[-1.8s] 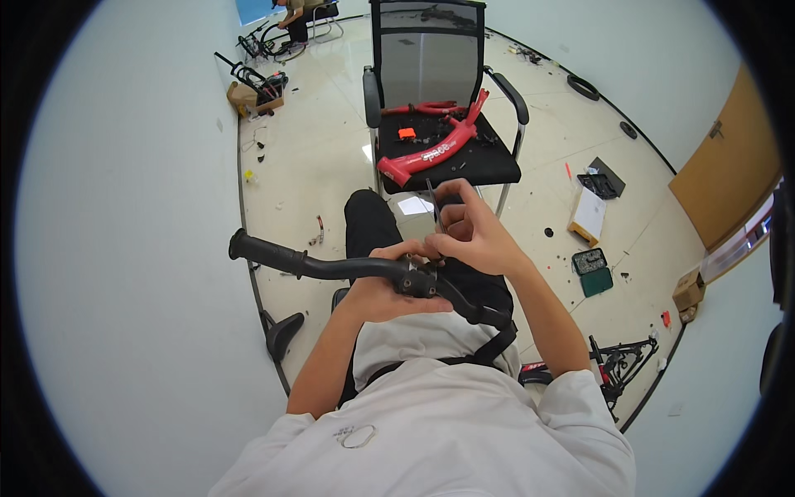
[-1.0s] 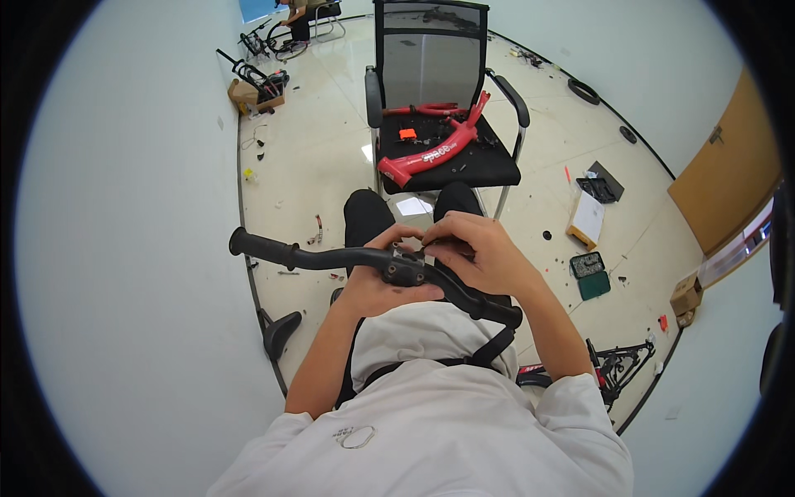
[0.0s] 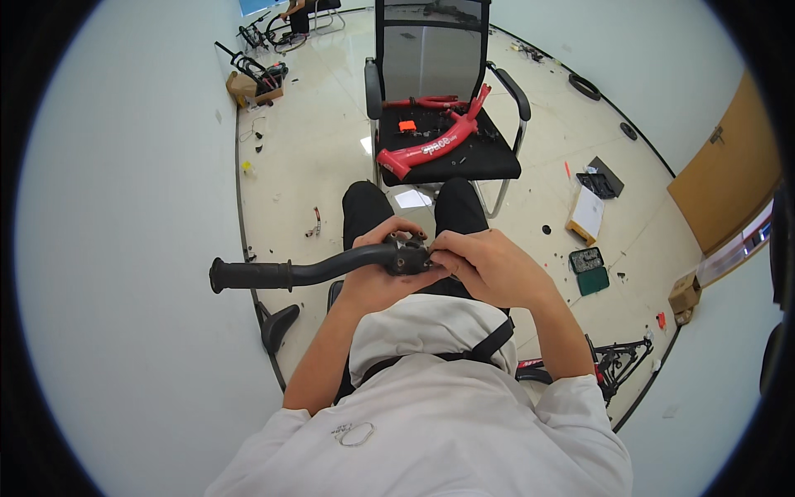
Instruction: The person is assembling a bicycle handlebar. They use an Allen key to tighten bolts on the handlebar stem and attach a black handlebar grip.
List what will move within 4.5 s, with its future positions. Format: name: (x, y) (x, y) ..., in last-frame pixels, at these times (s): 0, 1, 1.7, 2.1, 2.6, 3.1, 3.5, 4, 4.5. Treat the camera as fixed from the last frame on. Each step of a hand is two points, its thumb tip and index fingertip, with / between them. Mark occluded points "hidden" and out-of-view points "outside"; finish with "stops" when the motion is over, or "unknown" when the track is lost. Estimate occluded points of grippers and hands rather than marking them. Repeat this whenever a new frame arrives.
black bicycle handlebar with stem: (406, 257) (401, 249) (400, 269) (406, 274) (384, 244) (369, 234) (410, 251) (361, 231) (388, 241)
metal Allen key: (430, 252) (428, 242) (428, 266) (446, 256) (432, 237) (415, 212) (408, 219) (418, 226) (445, 213)
left hand: (444, 274)/(422, 240) (427, 256)/(408, 231) (428, 302)/(423, 266) (436, 306)/(426, 269) (424, 270)/(411, 240) (414, 236)/(388, 218) (436, 258)/(419, 225) (402, 232)/(377, 212) (423, 248)/(399, 225)
right hand: (439, 261)/(440, 258) (433, 251)/(436, 249) (431, 284)/(434, 271) (460, 238)/(455, 228) (408, 275)/(389, 261) (458, 227)/(449, 225) (404, 202)/(403, 174) (452, 240)/(443, 230) (453, 230)/(451, 225)

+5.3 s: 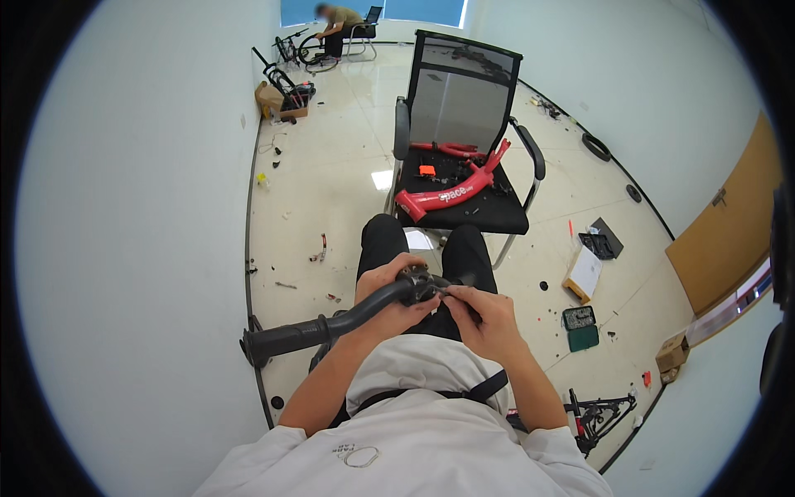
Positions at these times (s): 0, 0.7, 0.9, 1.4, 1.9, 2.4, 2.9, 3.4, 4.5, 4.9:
black bicycle handlebar with stem: (416, 287) (422, 299) (422, 300) (411, 288) (411, 282) (401, 269) (409, 279) (400, 280) (432, 313) (418, 280)
metal Allen key: (443, 291) (451, 307) (451, 307) (438, 293) (434, 279) (422, 267) (431, 279) (438, 292) (425, 282) (430, 274)
left hand: (440, 296)/(423, 265) (447, 316)/(433, 284) (441, 317)/(432, 287) (433, 308)/(424, 277) (432, 301)/(420, 274) (425, 282)/(407, 260) (430, 303)/(419, 273) (423, 299)/(412, 281) (451, 346)/(454, 320) (448, 306)/(440, 291)
right hand: (449, 303)/(448, 290) (453, 311)/(453, 300) (453, 311)/(454, 300) (438, 301)/(444, 295) (435, 291)/(443, 288) (424, 279)/(437, 291) (426, 289)/(443, 296) (451, 300)/(446, 301) (409, 246)/(390, 233) (396, 256)/(384, 241)

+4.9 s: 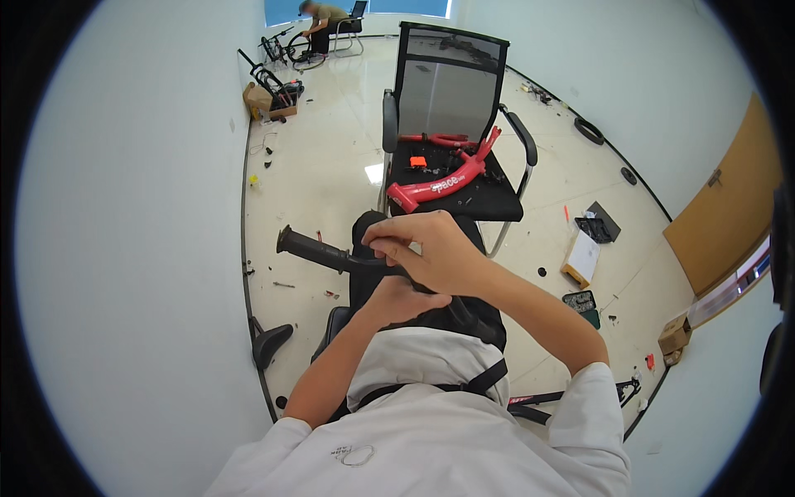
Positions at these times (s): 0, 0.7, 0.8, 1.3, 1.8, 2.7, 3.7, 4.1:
black bicycle handlebar with stem: (411, 275) (418, 299) (432, 302) (409, 278) (398, 279) (406, 288) (395, 267) (396, 264)
metal Allen key: (421, 268) (428, 255) (423, 260) (376, 278) (360, 267) (411, 309) (417, 265) (427, 268)
left hand: (442, 298)/(433, 285) (437, 323)/(436, 296) (450, 327)/(446, 303) (432, 303)/(416, 298) (421, 309)/(409, 299) (420, 315)/(415, 302) (411, 272)/(395, 243) (410, 277)/(400, 247)
right hand: (384, 252)/(371, 239) (436, 241)/(422, 232) (416, 236)/(399, 232) (413, 271)/(408, 262) (401, 273)/(397, 263) (416, 274)/(404, 270) (423, 274)/(421, 269) (424, 281)/(428, 272)

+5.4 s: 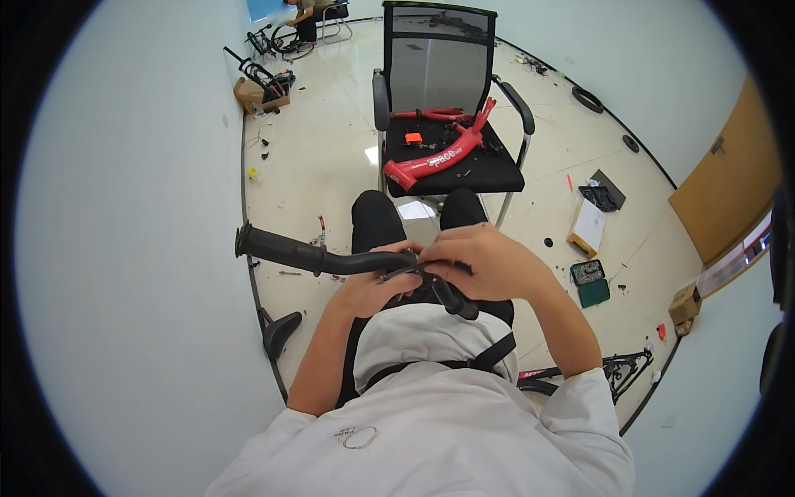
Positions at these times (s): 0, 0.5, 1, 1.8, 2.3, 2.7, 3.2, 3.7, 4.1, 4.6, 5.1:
black bicycle handlebar with stem: (410, 262) (411, 250) (402, 258) (421, 257) (410, 258) (413, 262) (428, 284) (407, 263) (425, 273) (407, 256) (413, 258)
metal Allen key: (402, 271) (423, 277) (430, 283) (440, 257) (429, 256) (435, 260) (456, 253) (448, 260) (420, 232) (467, 286) (439, 257)
left hand: (423, 277)/(427, 264) (407, 266)/(417, 252) (427, 263)/(416, 239) (431, 268)/(428, 232) (429, 267)/(423, 234) (429, 272)/(429, 243) (448, 300)/(451, 271) (432, 276)/(426, 265) (441, 287)/(434, 263) (433, 271)/(421, 237) (438, 273)/(418, 232)
right hand: (437, 273)/(427, 264) (433, 264)/(428, 257) (439, 254)/(429, 247) (442, 262)/(443, 262) (435, 257)/(437, 267) (443, 264)/(443, 265) (453, 232)/(453, 220) (449, 281)/(429, 216) (424, 228)/(420, 202) (450, 270)/(440, 254) (443, 261)/(439, 257)

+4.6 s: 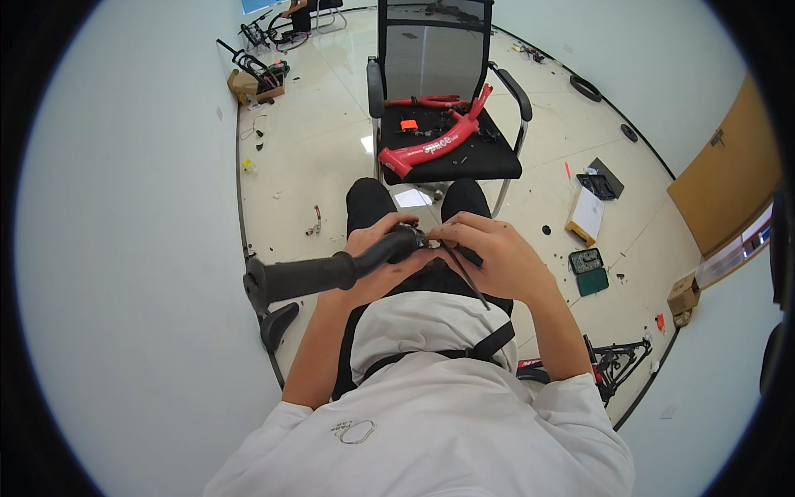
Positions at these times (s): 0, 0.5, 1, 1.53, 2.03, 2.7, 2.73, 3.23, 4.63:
black bicycle handlebar with stem: (402, 242) (408, 244) (411, 246) (412, 246) (412, 249) (410, 267) (410, 267) (414, 272) (409, 289)
metal Allen key: (465, 273) (436, 243) (433, 241) (432, 244) (463, 224) hidden hidden hidden hidden
left hand: (430, 258)/(417, 222) (435, 260)/(414, 218) (424, 259)/(417, 222) (426, 259)/(419, 225) (422, 263)/(424, 233) (417, 286)/(422, 239) (417, 286)/(422, 240) (424, 293)/(428, 251) (440, 304)/(429, 284)
right hand: (447, 256)/(436, 240) (439, 248)/(435, 244) (439, 247)/(437, 244) (439, 250)/(435, 246) (454, 240)/(450, 236) (423, 246)/(419, 234) (424, 248)/(419, 235) (430, 256)/(422, 240) (444, 273)/(423, 252)

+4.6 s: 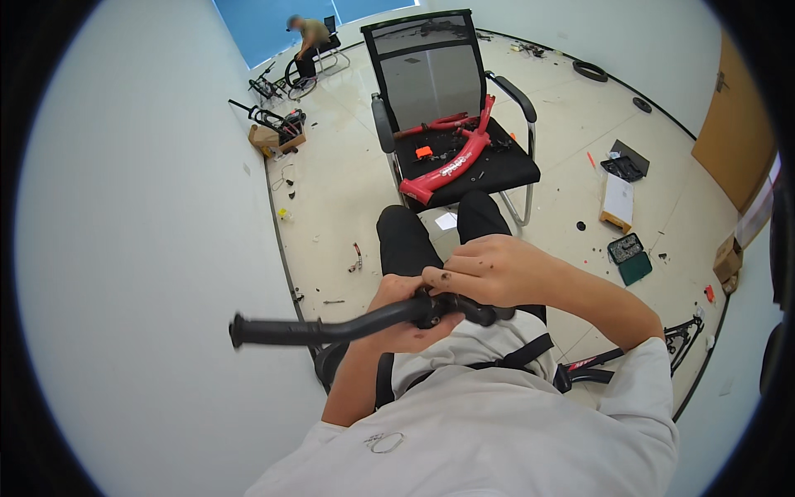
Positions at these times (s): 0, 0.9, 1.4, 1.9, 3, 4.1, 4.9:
black bicycle handlebar with stem: (426, 308) (431, 310) (426, 298) (422, 292) (413, 298) (426, 289) (424, 291)
metal Allen key: hidden (442, 231) (438, 244) (435, 257) hidden (422, 230) (416, 245)
left hand: (456, 318)/(444, 301) (457, 327)/(444, 311) (452, 301)/(443, 289) (449, 303)/(437, 284) (447, 309)/(441, 288) (448, 299)/(444, 282) (453, 297)/(442, 280)
right hand: (455, 289)/(430, 274) (456, 284)/(435, 275) (438, 282)/(425, 278) (463, 265)/(444, 264) (430, 320)/(423, 311) (452, 249)/(436, 242) (439, 273)/(425, 265)

